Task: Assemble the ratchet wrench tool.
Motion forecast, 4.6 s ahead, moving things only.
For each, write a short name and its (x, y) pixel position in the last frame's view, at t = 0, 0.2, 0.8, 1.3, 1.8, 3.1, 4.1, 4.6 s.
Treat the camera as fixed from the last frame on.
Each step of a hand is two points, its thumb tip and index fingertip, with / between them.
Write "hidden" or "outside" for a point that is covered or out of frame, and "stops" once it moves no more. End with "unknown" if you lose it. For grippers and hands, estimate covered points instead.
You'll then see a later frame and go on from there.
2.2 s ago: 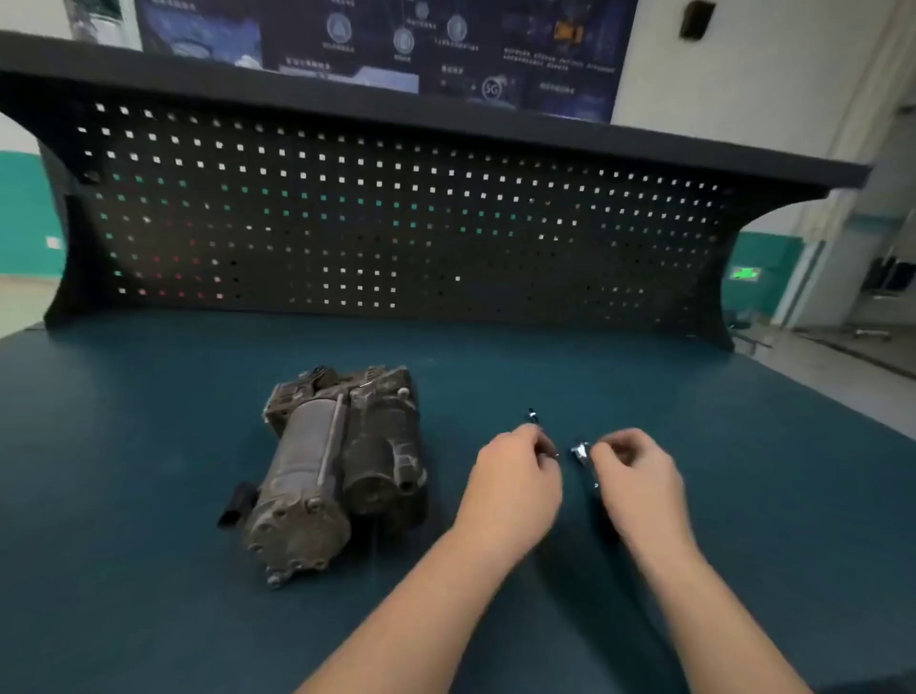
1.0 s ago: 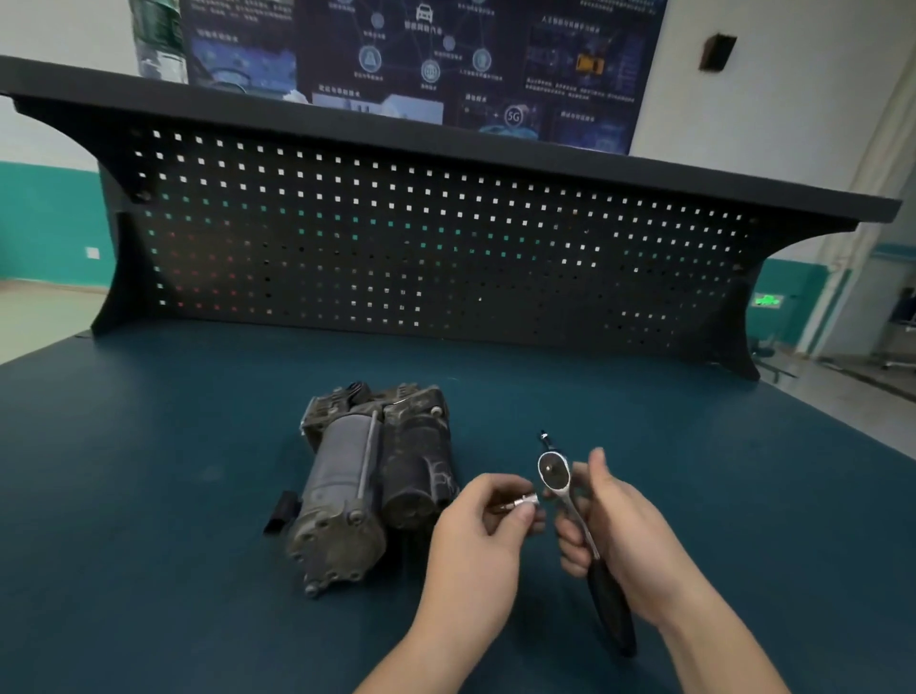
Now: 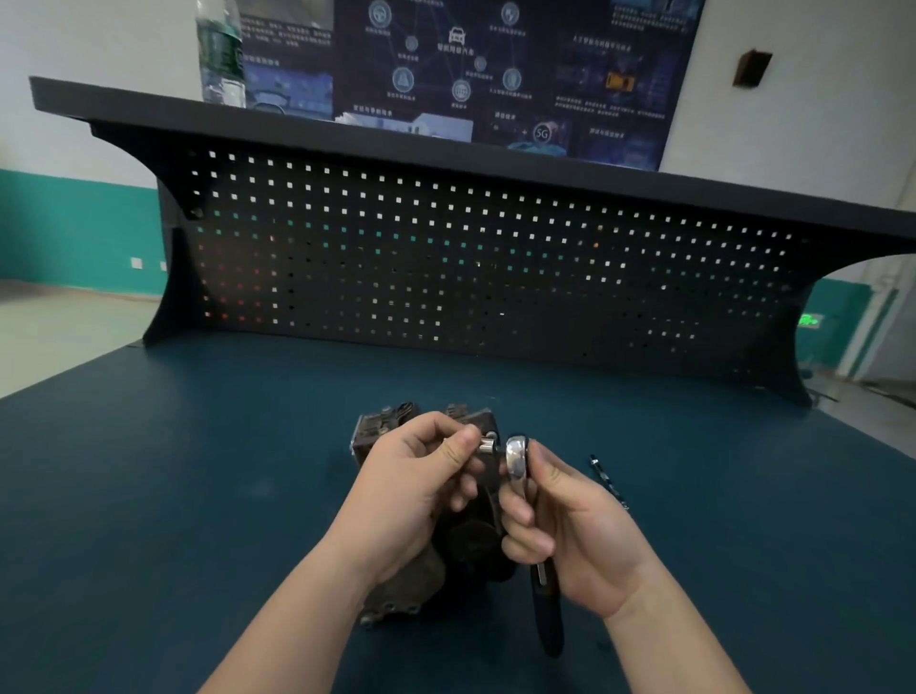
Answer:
ratchet wrench with black handle: (537, 547) (539, 550) (642, 490) (621, 500) (665, 533) (645, 495) (623, 506) (606, 499)
chrome extension bar: (608, 482) (608, 482) (606, 473) (604, 466) (624, 500) (583, 449) (625, 443) (611, 445)
chrome socket with black bit: (485, 445) (491, 454) (615, 455) (578, 520) hidden (605, 661) stops
chrome socket with silver bit: hidden hidden hidden hidden hidden (525, 424) (547, 479) (541, 479)
left hand: (482, 435)/(482, 452) (489, 440)/(492, 456) (608, 447)/(609, 453) (576, 517)/(578, 516) (595, 506)/(601, 501) (529, 423)/(547, 422) (546, 483)/(563, 473) (547, 471)/(565, 472)
right hand: (518, 446)/(507, 471) (537, 457)/(506, 473) (629, 405)/(612, 431) (596, 480)/(620, 485) (620, 484)/(626, 495) (591, 468)/(577, 485) (619, 423)/(612, 445) (596, 425)/(600, 456)

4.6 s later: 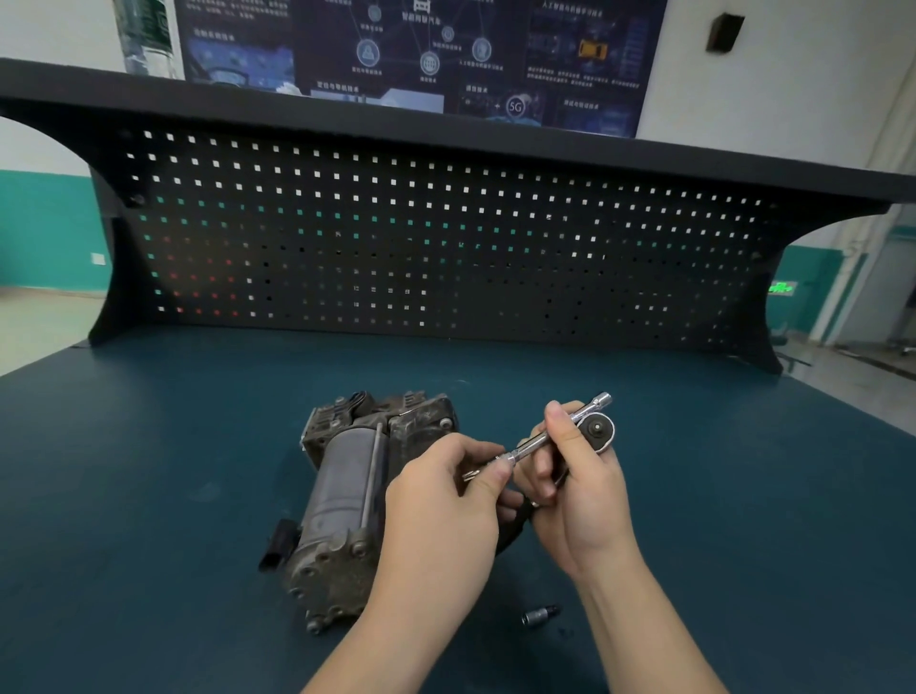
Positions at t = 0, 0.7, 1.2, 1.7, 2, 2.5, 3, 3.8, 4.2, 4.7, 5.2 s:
ratchet wrench with black handle: (558, 484) (571, 484) (564, 498) (570, 500) (565, 501) (559, 484) (556, 497) (567, 546) (564, 548) (569, 548) (580, 571)
chrome extension bar: (558, 428) (580, 427) (568, 434) (574, 435) (566, 434) (565, 416) (541, 416) (444, 429) (442, 431) (440, 440) (431, 452)
chrome socket with silver bit: (490, 467) (498, 463) (494, 456) (484, 443) (472, 450) (473, 439) hidden hidden hidden hidden hidden
left hand: (497, 458)/(513, 458) (509, 446)/(526, 455) (484, 430)/(511, 467) (468, 419)/(501, 446) (463, 422)/(493, 455) (458, 411)/(493, 451) (508, 429)/(503, 485) (414, 441)/(436, 439) (411, 446)/(435, 439) (410, 454)/(434, 443) (430, 454)/(446, 408)
right hand: (547, 406)/(552, 439) (570, 404)/(566, 443) (557, 420)/(545, 434) (554, 429)/(549, 436) (540, 428)/(543, 443) (534, 411)/(541, 430) (495, 430)/(498, 453) (554, 453)/(501, 411) (550, 421)/(484, 366) (531, 417)/(477, 380) (523, 435)/(466, 405)

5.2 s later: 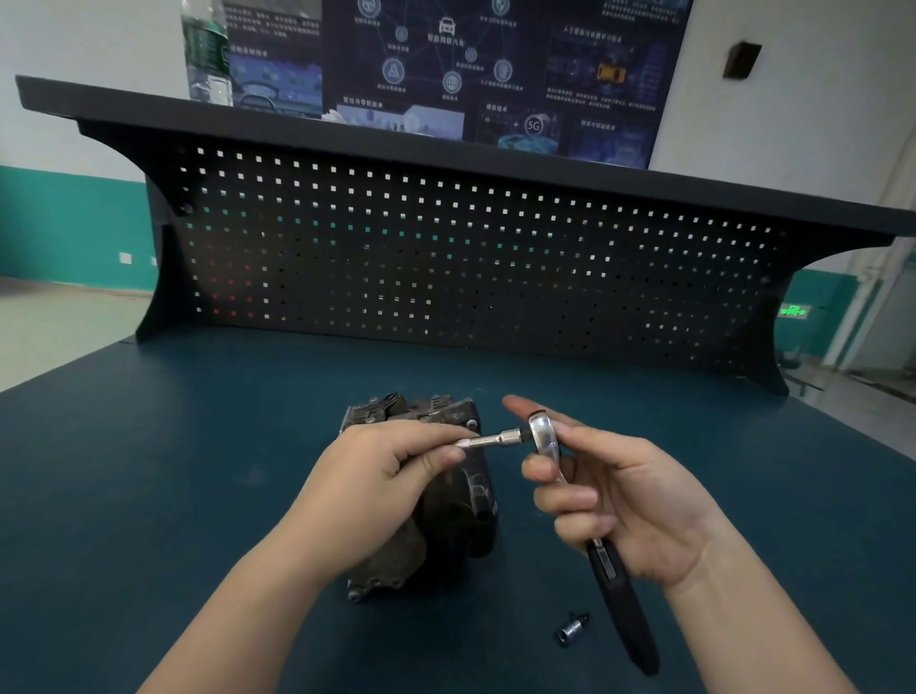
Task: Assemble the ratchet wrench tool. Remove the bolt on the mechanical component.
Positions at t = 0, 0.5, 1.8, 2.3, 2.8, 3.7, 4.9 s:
ratchet wrench with black handle: (594, 544) (608, 536) (664, 526) (610, 533) (523, 496) (536, 533) (536, 532)
chrome extension bar: (471, 442) (509, 432) (665, 451) (609, 421) (518, 404) hidden (572, 418)
chrome socket with silver bit: hidden hidden (634, 414) (579, 391) (524, 389) hidden (576, 410)
grey and black compressor unit: (426, 497) (426, 497) (426, 497) (420, 494) (414, 480) (416, 451) (455, 436)
left hand: (469, 444)/(484, 406) (497, 435)/(500, 443) (575, 408)/(573, 422) (468, 530)/(380, 470) (471, 545)/(348, 495) (351, 463)/(375, 373) (413, 414)/(402, 372)
right hand: (549, 431)/(500, 405) (578, 429)/(529, 402) (690, 472)/(698, 485) (592, 454)/(610, 438) (466, 438)/(483, 437) (480, 426)/(508, 452) (477, 433)/(531, 441)

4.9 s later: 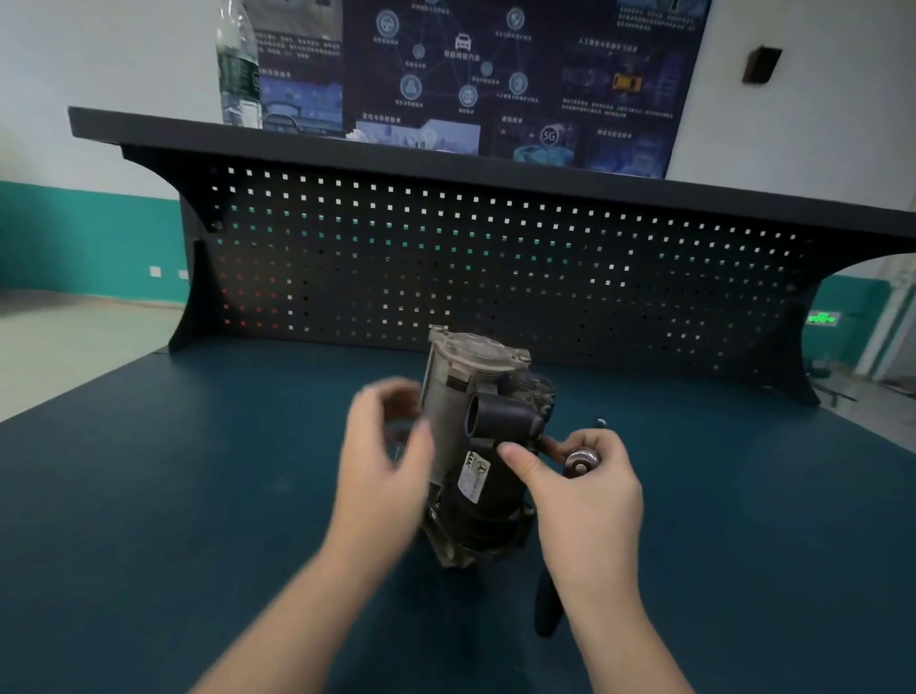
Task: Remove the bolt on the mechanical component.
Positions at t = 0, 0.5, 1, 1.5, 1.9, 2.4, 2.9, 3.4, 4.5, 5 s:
ratchet wrench with black handle: (563, 544) (600, 585) (663, 525) (636, 484) (636, 473) (587, 390) (547, 415) (526, 391) (508, 347) (559, 365)
chrome extension bar: (597, 429) (560, 436) (518, 444) (492, 439) (489, 436) (463, 418) (457, 442) hidden (447, 416) (437, 416)
chrome socket with silver bit: (601, 422) (536, 450) (462, 481) (446, 485) (443, 485) (437, 480) (444, 478) hidden (432, 475) (421, 476)
grey and black compressor unit: (479, 446) (438, 422) (437, 423) (440, 420) (442, 422) (439, 422) (440, 422) (442, 411) (427, 430) (423, 428)
left hand: (439, 425)/(428, 383) (467, 475)/(438, 445) (428, 454)/(426, 416) (429, 457)/(423, 416) (428, 455)/(423, 414) (426, 457)/(411, 413) (431, 458)/(396, 410) (457, 423)/(435, 370) (480, 376)/(489, 370) (468, 378)/(473, 374)
right hand: (501, 444)/(556, 452) (536, 473)/(549, 464) (572, 377)/(542, 409) (537, 360)/(520, 392) (534, 358)/(518, 391) (469, 336)/(463, 372) (472, 327)/(476, 351) (472, 330)/(477, 346) (486, 348)/(445, 338) (571, 340)/(577, 347)

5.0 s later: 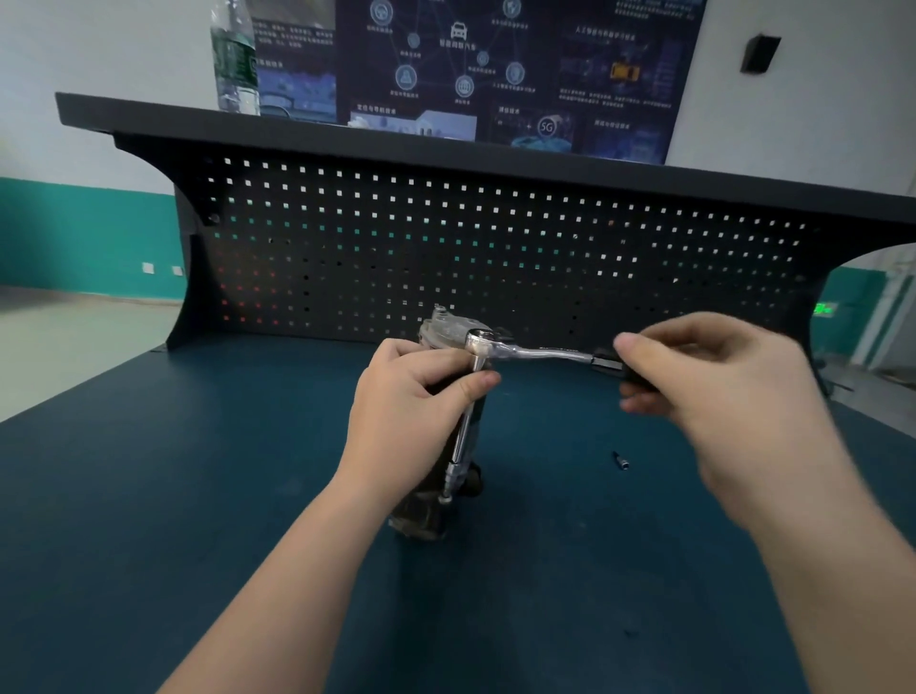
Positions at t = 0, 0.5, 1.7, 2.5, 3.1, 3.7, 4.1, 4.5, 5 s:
ratchet wrench with black handle: (598, 361) (541, 334) (654, 393) (631, 379) (581, 345) (544, 333) (544, 335) (551, 336) (567, 341)
chrome extension bar: (465, 416) (457, 424) (520, 409) (501, 405) (470, 402) (465, 406) (467, 416) stops
chrome socket with silver bit: (451, 481) (445, 481) (491, 464) (470, 466) (457, 467) stops
grey and black compressor unit: (437, 426) (446, 425) (457, 417) (450, 419) stops
left hand: (494, 375)/(503, 371) (483, 369)/(491, 356) (528, 368)/(496, 344) (520, 364)/(497, 337) (509, 367)/(478, 366) (488, 348)/(470, 370) stops
right hand: (612, 334)/(618, 341) (553, 312)/(557, 337) (666, 379)/(671, 400) (642, 364)/(638, 377) (585, 326)/(589, 342) (535, 294)/(550, 234) (488, 337)/(488, 324) (489, 337)/(493, 326) (496, 340)/(511, 340)

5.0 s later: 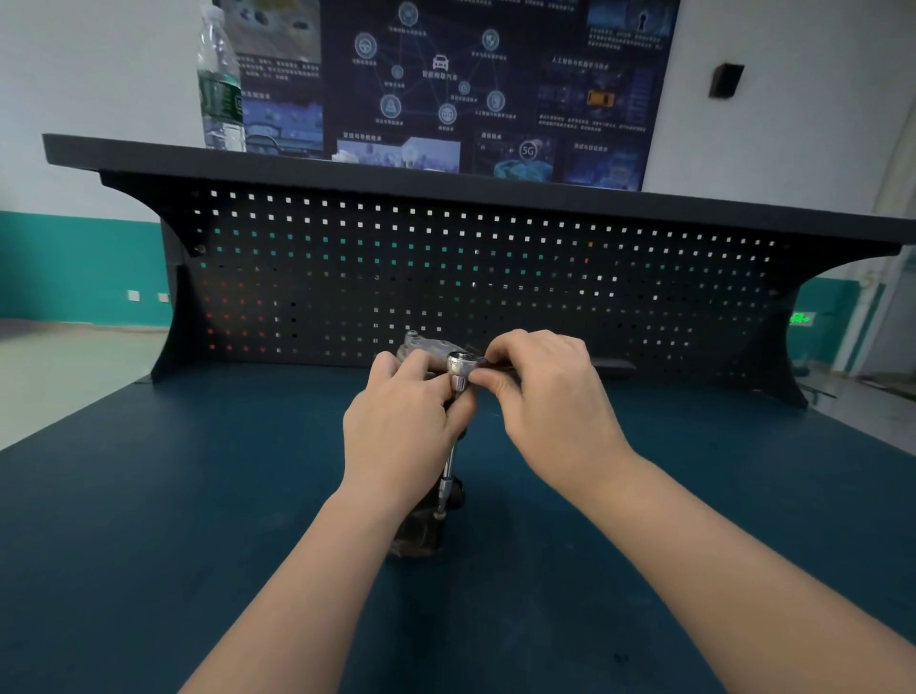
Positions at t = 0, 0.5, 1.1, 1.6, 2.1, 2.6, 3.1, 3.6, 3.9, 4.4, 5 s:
ratchet wrench with black handle: (544, 366) (546, 358) (544, 396) (557, 367) (558, 376) (559, 371) (559, 374) (552, 375) (532, 364) (546, 375) (519, 362)
chrome extension bar: (451, 444) (453, 440) (457, 441) (455, 433) (459, 433) (466, 424) (462, 423) (452, 426) (450, 425) (466, 433) (442, 423)
chrome socket with silver bit: (444, 495) (447, 493) (448, 498) (447, 492) (448, 493) (456, 483) (451, 482) (436, 488) (436, 486) (446, 492) (421, 489)
left hand: (464, 374)/(455, 401) (477, 373)/(469, 396) (485, 389)/(483, 381) (476, 390)/(487, 375) (486, 396)/(489, 383) (488, 403)/(486, 377) (474, 394)/(489, 380) (467, 404)/(483, 394) (474, 395)/(487, 385) (494, 409)/(504, 397) (478, 387)/(481, 389)
right hand: (475, 368)/(490, 368) (576, 344)/(558, 399) (525, 362)/(535, 401) (534, 346)/(546, 372) (545, 359)/(550, 370) (527, 348)/(530, 373) (532, 356)/(542, 365) (537, 363)/(553, 375) (535, 358)/(545, 363) (552, 362)/(552, 374) (527, 353)/(520, 358)

